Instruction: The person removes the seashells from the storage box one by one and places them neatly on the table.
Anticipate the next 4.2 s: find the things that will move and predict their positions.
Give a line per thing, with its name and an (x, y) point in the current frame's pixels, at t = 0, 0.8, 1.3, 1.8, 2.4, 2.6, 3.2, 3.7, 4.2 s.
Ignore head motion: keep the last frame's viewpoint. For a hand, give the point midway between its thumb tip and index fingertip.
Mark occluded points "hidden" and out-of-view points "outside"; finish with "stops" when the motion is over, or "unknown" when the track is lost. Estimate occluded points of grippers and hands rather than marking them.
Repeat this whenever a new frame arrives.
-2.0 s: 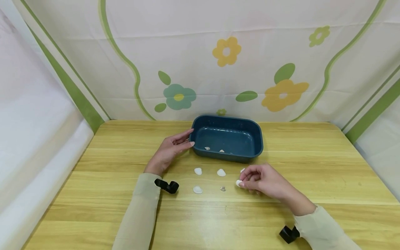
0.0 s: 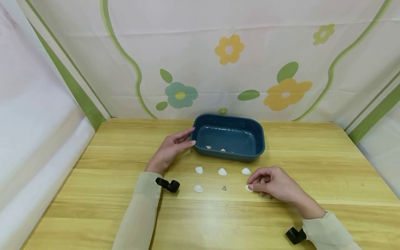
small beige seashell: (223, 150) (223, 150) (223, 150) (223, 150) (223, 150) (221, 150) (216, 148) stops
right hand: (250, 187) (264, 172) (250, 152) (230, 146) (231, 152) (228, 152) (216, 149) stops

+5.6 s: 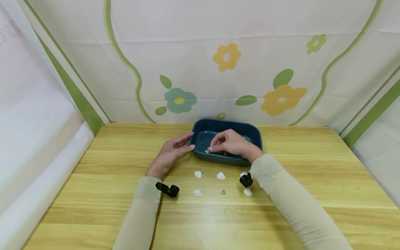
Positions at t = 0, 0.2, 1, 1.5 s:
small beige seashell: (209, 149) (210, 144) (209, 139) (211, 146)
right hand: (209, 150) (210, 146) (209, 140) (212, 146)

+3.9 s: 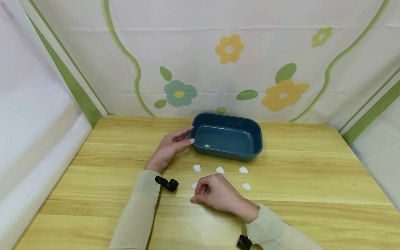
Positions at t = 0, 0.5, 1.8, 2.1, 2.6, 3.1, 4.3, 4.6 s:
right hand: (193, 202) (193, 202) (209, 172) (227, 159) (231, 154) (228, 142) (229, 152) (225, 152)

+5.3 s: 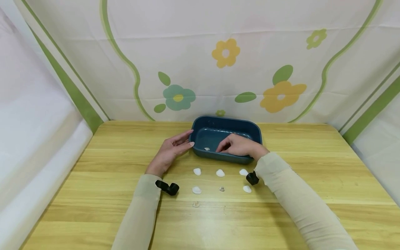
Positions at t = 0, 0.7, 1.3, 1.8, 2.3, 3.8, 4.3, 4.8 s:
cream-white seashell: (218, 152) (218, 152) (219, 152) (213, 144) (214, 134) (220, 165) (222, 189) (223, 200)
right hand: (219, 154) (221, 153) (221, 154) (213, 146) (216, 135) (222, 167) (223, 193) (224, 204)

